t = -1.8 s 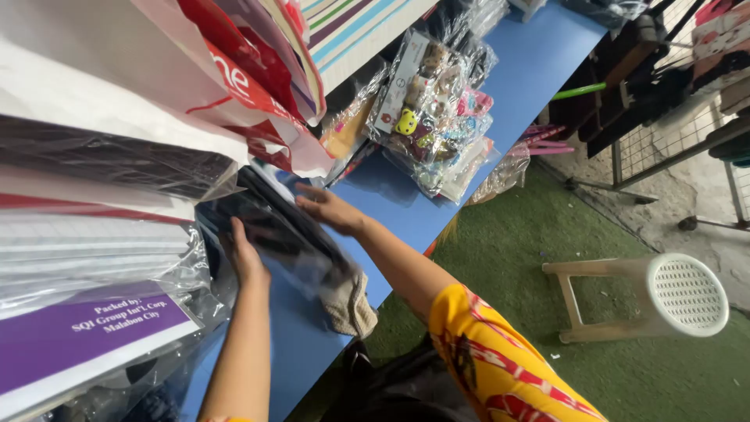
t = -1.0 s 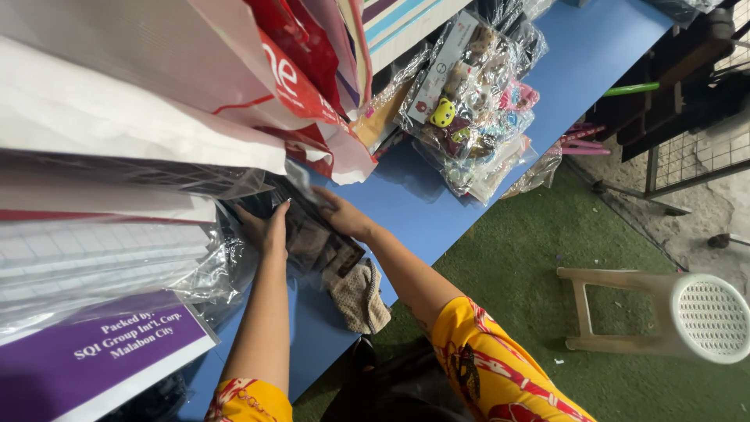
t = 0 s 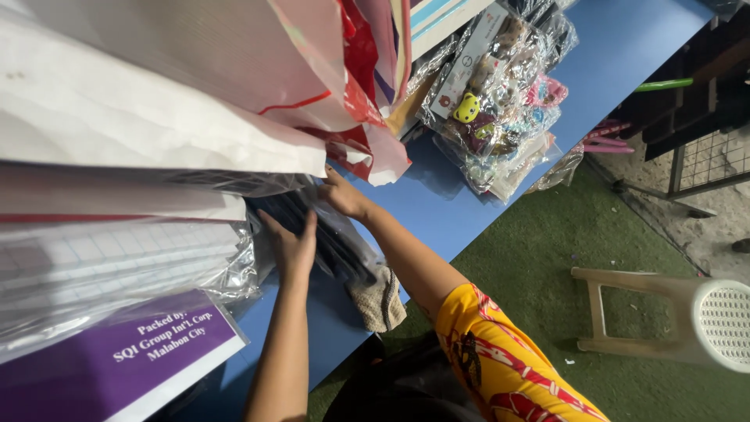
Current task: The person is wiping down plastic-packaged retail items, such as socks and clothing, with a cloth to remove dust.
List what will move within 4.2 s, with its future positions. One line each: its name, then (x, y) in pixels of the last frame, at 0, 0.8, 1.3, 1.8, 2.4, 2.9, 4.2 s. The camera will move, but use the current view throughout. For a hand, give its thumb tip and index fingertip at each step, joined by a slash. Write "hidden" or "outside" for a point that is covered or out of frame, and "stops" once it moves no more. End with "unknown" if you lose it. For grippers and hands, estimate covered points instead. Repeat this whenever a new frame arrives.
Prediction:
stack of dark sock packs: (326, 234) (305, 225) (307, 223) (301, 224) (346, 223) (368, 219) (348, 194)
left hand: (309, 211)/(257, 212) (294, 229)/(283, 213) (289, 224)/(272, 206) (290, 224)/(263, 199) (327, 176)/(297, 158) (321, 170)/(300, 158) (290, 169)/(255, 177)
right hand: (318, 190)/(310, 165) (304, 224)/(304, 194) (307, 240)/(308, 198) (302, 220)/(286, 198) (332, 178)/(324, 154) (399, 222)/(421, 200) (473, 184)/(492, 171)

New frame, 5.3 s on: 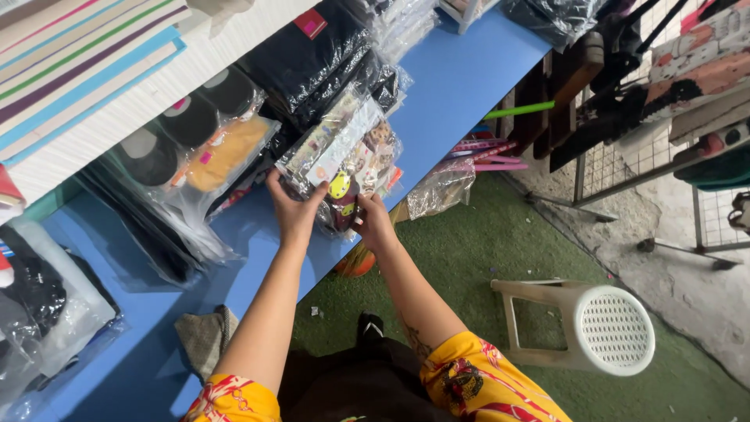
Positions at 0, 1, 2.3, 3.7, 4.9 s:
cartoon animal sock packs: (340, 155) (206, 220) (175, 267) (44, 338) (38, 253)
blue and green cartoon sock pack: hidden (325, 170) (297, 214) hidden hidden
left hand: (325, 184)/(283, 170) (176, 272)/(191, 244) (175, 294)/(192, 268) (45, 399)/(28, 399) (106, 228)/(16, 242)
right hand: (359, 193)/(358, 192) (320, 186)/(358, 180) (327, 223)/(329, 200) (132, 277)/(109, 280) (210, 303)/(204, 306)

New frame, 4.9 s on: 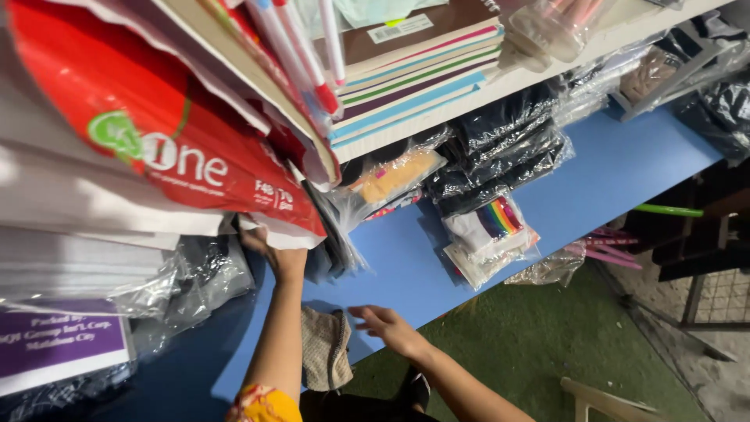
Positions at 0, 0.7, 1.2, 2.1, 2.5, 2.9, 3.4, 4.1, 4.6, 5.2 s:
cartoon animal sock packs: (255, 225) (277, 202) stops
rainbow and white sock packs: (489, 234) (489, 234) (482, 230) (472, 243) (481, 254) (480, 265) (367, 283) (277, 229) (276, 200) (275, 162)
left hand: (303, 218)/(248, 212) (331, 264)/(295, 259) (476, 225)/(460, 201) (449, 229)/(442, 226) (466, 254)/(448, 238) (457, 271)/(425, 242) (362, 299)/(354, 268) (246, 220)/(257, 215) (242, 137)/(251, 141) (232, 143)/(222, 140)
right hand: (365, 310)/(351, 309) (510, 265)/(516, 257) (498, 259)/(514, 260) (507, 259)/(507, 252) (488, 259)/(514, 247) (487, 279)/(496, 256) (377, 293)/(386, 250) (330, 253)/(324, 240) (385, 265)/(382, 252) (379, 286)/(373, 275)

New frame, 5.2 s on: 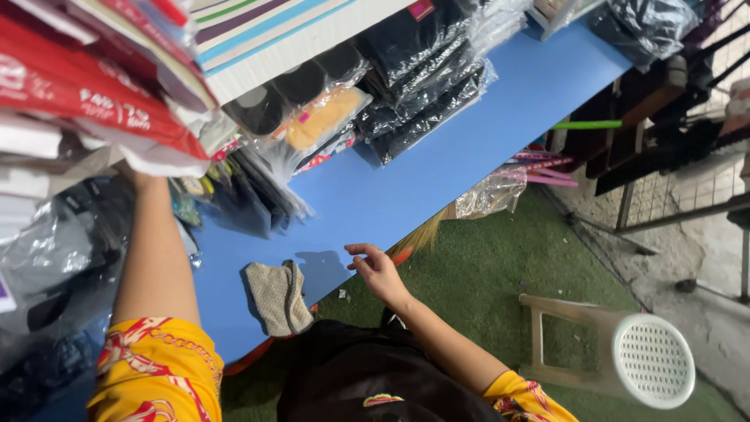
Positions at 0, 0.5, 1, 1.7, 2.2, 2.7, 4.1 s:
beige wiping cloth: (278, 298) (278, 298) (264, 315) (253, 303) (313, 279) (180, 356) (262, 264)
rainbow and white sock packs: (219, 141) (201, 159) stops
clear bag of gray socks: hidden (105, 283) (105, 283) (77, 247) (275, 304) (288, 302) (282, 297)
left hand: (167, 124)/(156, 122) (266, 278)/(245, 271) (125, 310)/(102, 308) (29, 243)/(37, 217) (268, 347)/(276, 337) (253, 328)/(249, 316) (250, 305)/(260, 305)
right hand: (356, 257)/(348, 247) (316, 295)/(305, 287) (295, 313)/(275, 287) (289, 294)/(274, 267) (346, 257)/(336, 238) (239, 344)/(221, 322) (302, 255)/(278, 230)

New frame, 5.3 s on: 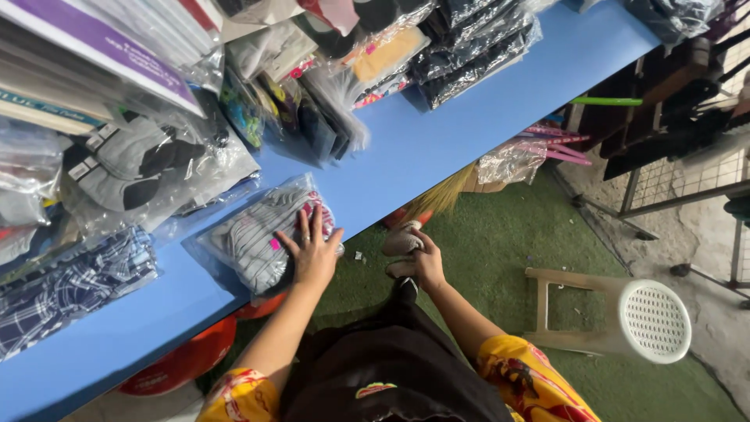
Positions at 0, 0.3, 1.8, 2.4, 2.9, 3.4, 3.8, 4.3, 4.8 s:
beige wiping cloth: (402, 247) (406, 230) (257, 227) (289, 219) (244, 267) (193, 272) (144, 287) (68, 323) outside
clear bag of gray socks: (270, 238) (296, 215) (289, 257) (294, 257) (292, 255) (300, 263) (293, 266) (288, 268) (283, 263)
left hand: (347, 263)/(347, 226) (275, 213)/(283, 217) (159, 296)/(167, 298) (164, 276)/(163, 286) (122, 307)/(114, 322) (316, 291)/(281, 266) (314, 291)/(279, 262) (307, 292)/(274, 265) (248, 354)/(232, 339)
right hand: (414, 253)/(410, 227) (416, 235)/(414, 209) (304, 230)/(287, 206) (333, 218)/(318, 196) (322, 264)/(293, 254) (248, 280)/(232, 254) (198, 301)/(192, 265) (162, 339)/(139, 309) (213, 328)/(180, 293)

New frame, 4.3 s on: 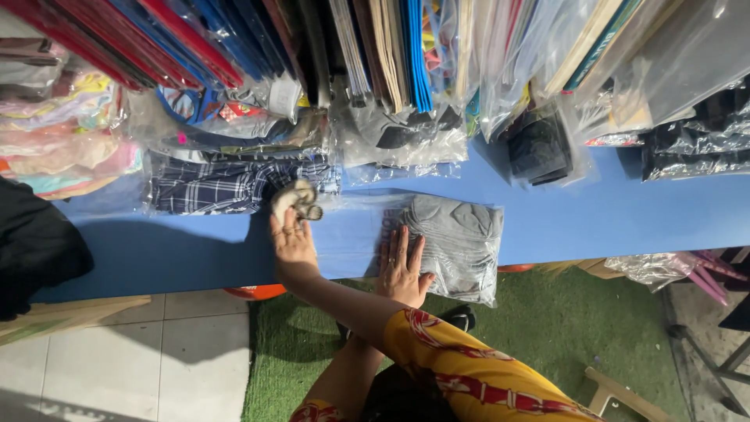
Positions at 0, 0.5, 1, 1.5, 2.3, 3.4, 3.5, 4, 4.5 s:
beige wiping cloth: (296, 203) (347, 210) (335, 237) (467, 269) (554, 210) stops
clear bag of gray socks: (439, 246) (437, 240) (437, 240) (441, 233) (469, 243) (525, 138) (536, 154) (483, 229) (463, 226)
left hand: (435, 275)/(420, 236) (354, 301)/(350, 280) (332, 261)/(327, 244) (347, 249)/(334, 223) (324, 258)/(283, 265) (457, 139)/(465, 140) (457, 160)/(461, 152) (440, 272)/(434, 257) (435, 204)/(420, 197)
right hand: (285, 246)/(282, 212) (360, 266)/(359, 221) (362, 283)/(337, 261) (486, 281)/(470, 274) (415, 283)/(425, 236) (578, 169)/(574, 149) (599, 186)/(594, 169) (499, 279)/(499, 265) (482, 213)/(500, 196)

